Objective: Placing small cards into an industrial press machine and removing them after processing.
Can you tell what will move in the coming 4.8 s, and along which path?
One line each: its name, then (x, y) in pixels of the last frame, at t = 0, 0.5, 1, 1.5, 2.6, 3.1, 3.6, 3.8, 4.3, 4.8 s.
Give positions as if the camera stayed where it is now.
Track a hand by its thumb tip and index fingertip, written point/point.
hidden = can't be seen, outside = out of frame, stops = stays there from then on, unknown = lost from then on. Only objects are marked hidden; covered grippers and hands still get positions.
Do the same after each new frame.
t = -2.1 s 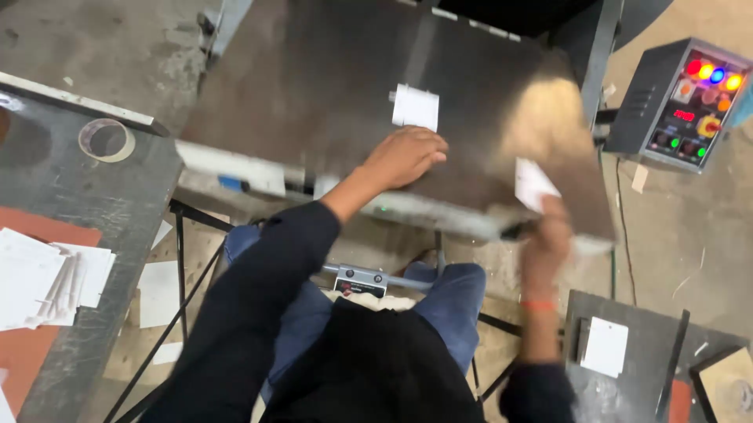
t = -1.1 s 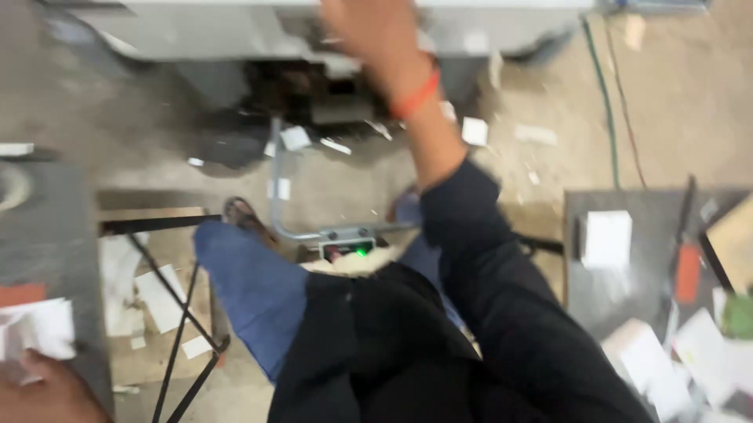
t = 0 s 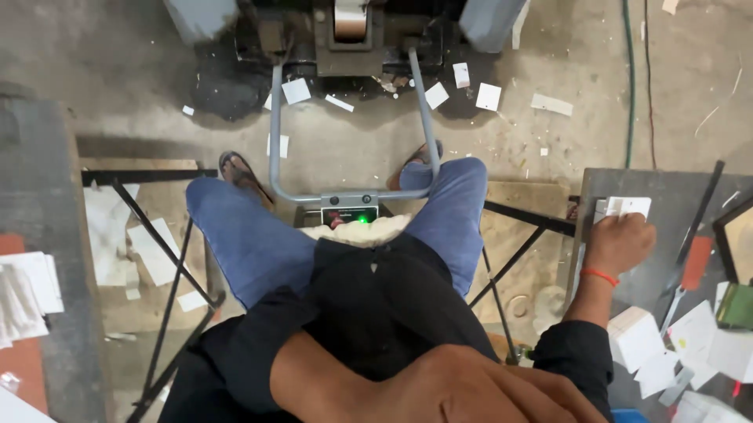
small white card: hidden (372, 12) (244, 203) (15, 282) hidden hidden hidden hidden hidden hidden
small white card: (629, 211) (595, 137) (352, 36) hidden hidden (361, 29) (131, 226) outside hidden hidden
small white card: hidden hidden hidden hidden (615, 237) (476, 71) (356, 34) outside hidden hidden
right hand: (619, 223)/(622, 225) (596, 179)/(596, 158) (365, 61)/(350, 44) unknown

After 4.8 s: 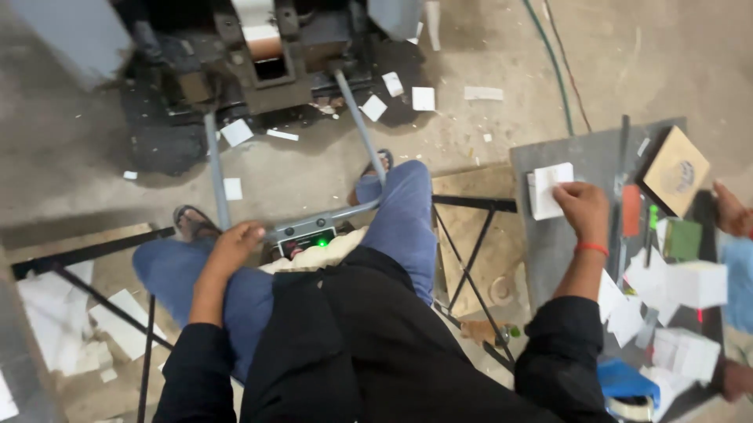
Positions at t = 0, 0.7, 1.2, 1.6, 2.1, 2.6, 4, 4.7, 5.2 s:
small white card: hidden (213, 19) (213, 235) outside hidden hidden hidden hidden hidden
small white card: (553, 189) (471, 90) (258, 80) outside hidden hidden outside hidden hidden
small white card: hidden hidden hidden hidden (564, 181) (555, 187) (226, 16) hidden hidden
left hand: (263, 236)/(262, 230) (301, 126)/(302, 105) (209, 267)/(210, 238) outside (202, 240)/(197, 233) (258, 245)/(253, 231) outside (174, 256)/(163, 243) (266, 242)/(263, 233)
right hand: (542, 192)/(558, 194) (493, 138)/(488, 110) (280, 104)/(259, 90) outside (525, 162)/(540, 158) (546, 198)/(551, 201) (231, 40)/(236, 18) (527, 165)/(537, 159) (547, 208)/(553, 214)

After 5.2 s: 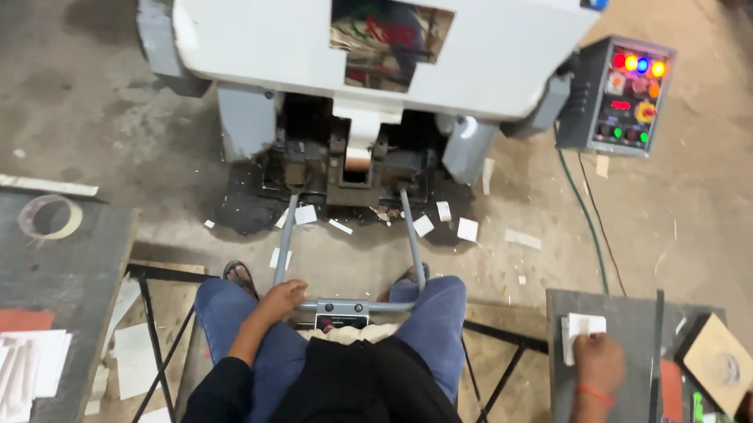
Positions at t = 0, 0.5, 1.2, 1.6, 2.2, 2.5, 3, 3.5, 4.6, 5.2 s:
small white card: hidden (360, 61) (281, 285) outside hidden hidden hidden hidden hidden hidden
small white card: (587, 333) (635, 279) (351, 180) (358, 66) hidden hidden hidden (350, 237) hidden hidden
small white card: hidden hidden hidden hidden (588, 321) (589, 319) (644, 296) (366, 195) hidden hidden
left hand: (306, 296)/(305, 288) (364, 265)/(362, 265) (271, 306)/(279, 287) outside (283, 286)/(274, 281) (318, 313)/(317, 307) (348, 279)/(342, 277) (371, 274)/(359, 231) (232, 283)/(227, 277) (302, 300)/(301, 289)
right hand: (577, 336)/(583, 346) (622, 324)/(626, 304) (364, 199)/(353, 184) (350, 85)/(358, 63) (573, 321)/(599, 327) (583, 325)/(592, 331) (640, 324)/(635, 312) (379, 215)/(369, 195) (559, 298)/(581, 302) (578, 338)/(581, 348)

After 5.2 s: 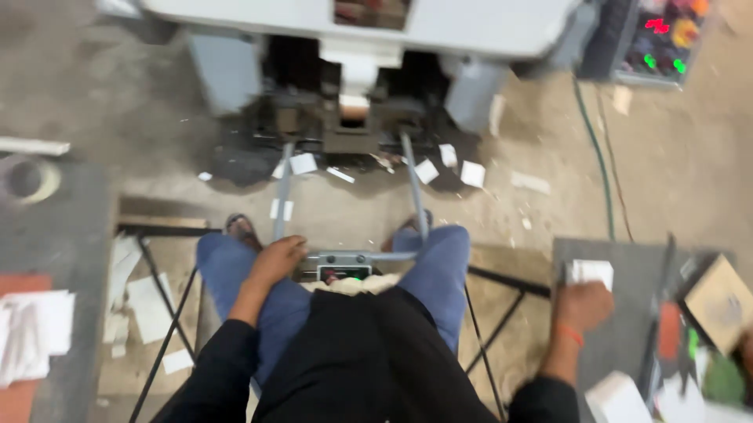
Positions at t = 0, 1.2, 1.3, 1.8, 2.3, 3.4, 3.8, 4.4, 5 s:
small white card: hidden (138, 259) (1, 312) hidden hidden hidden hidden hidden hidden
small white card: (592, 276) (363, 103) (367, 73) hidden hidden (367, 220) (35, 307) hidden hidden
small white card: hidden hidden hidden (579, 277) (594, 284) (370, 160) (360, 82) hidden hidden
left hand: (305, 252)/(305, 241) (150, 285)/(146, 264) (35, 341)/(20, 316) (169, 286)/(157, 277) (311, 255)/(309, 245) (380, 251)/(365, 207) (80, 332)/(55, 312) (177, 254)/(175, 245) (318, 260)/(314, 250)
right hand: (582, 284)/(584, 292) (374, 121)/(365, 109) (367, 90)/(372, 78) (488, 194)/(485, 182) (589, 289)/(601, 288) (389, 174)/(374, 156) (368, 96)/(366, 85) (557, 226)/(566, 214) (596, 295)/(599, 303)

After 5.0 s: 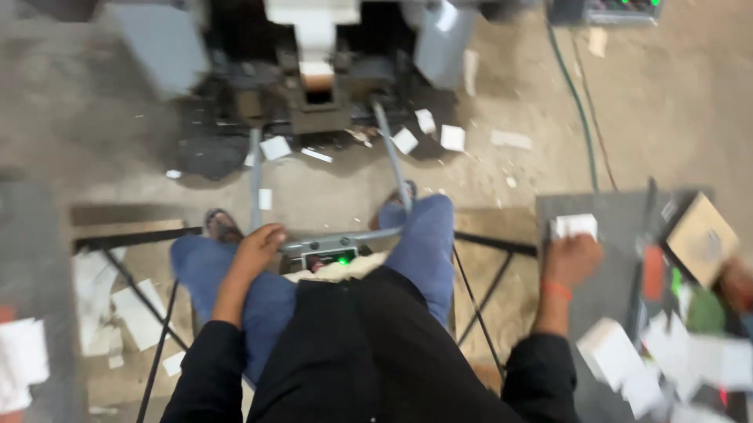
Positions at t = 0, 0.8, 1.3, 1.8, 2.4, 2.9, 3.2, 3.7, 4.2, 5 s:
small white card: hidden (304, 106) (88, 286) (12, 350) hidden hidden hidden hidden hidden hidden
small white card: (576, 230) (379, 97) (309, 64) hidden hidden hidden (304, 38) (294, 229) outside hidden
small white card: hidden (578, 236) (578, 236) (578, 236) (577, 232) (610, 227) (563, 129) (323, 108) hidden hidden
small white card: hidden hidden hidden hidden hidden (584, 255) (584, 255) (584, 255) (584, 255) (588, 231)
left hand: (287, 241)/(282, 231) (352, 138)/(322, 92) (121, 310)/(108, 283) (60, 337)/(28, 334) (239, 226)/(230, 224) (291, 227)/(293, 220) (349, 143)/(350, 138) (289, 250)/(289, 223) (21, 401)/outside (315, 257)/(313, 250)
right hand: (565, 240)/(569, 247) (405, 137)/(390, 107) (319, 82)/(312, 67) (379, 72)/(379, 62) (571, 232)/(587, 245) (610, 238)/(612, 232) (574, 176)/(569, 158) (344, 132)/(327, 115) outside (579, 231)/(587, 236)

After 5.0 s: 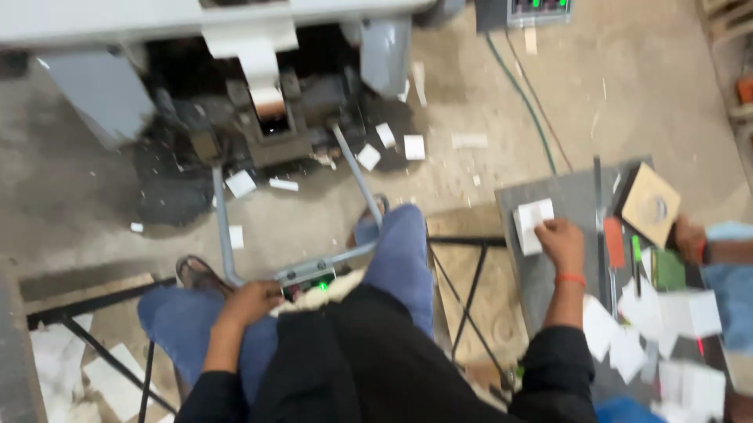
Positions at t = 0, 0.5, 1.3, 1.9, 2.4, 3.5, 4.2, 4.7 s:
small white card: (537, 224) (569, 211) (251, 138) hidden hidden (260, 159) outside hidden
small white card: hidden (542, 230) (542, 230) (542, 230) (545, 237) (324, 145) (252, 34) hidden
left hand: (279, 287)/(277, 280) (266, 257)/(273, 252) (243, 295)/(238, 267) outside (279, 281)/(277, 270) (332, 186)/(292, 142) outside (186, 283)/(180, 279)
right hand: (531, 226)/(539, 229) (569, 219)/(567, 214) (294, 148)/(277, 132) (340, 92)/(336, 78) (530, 234)/(544, 237) (366, 165)/(344, 144) (255, 49)/(262, 21) (513, 200)/(535, 193)

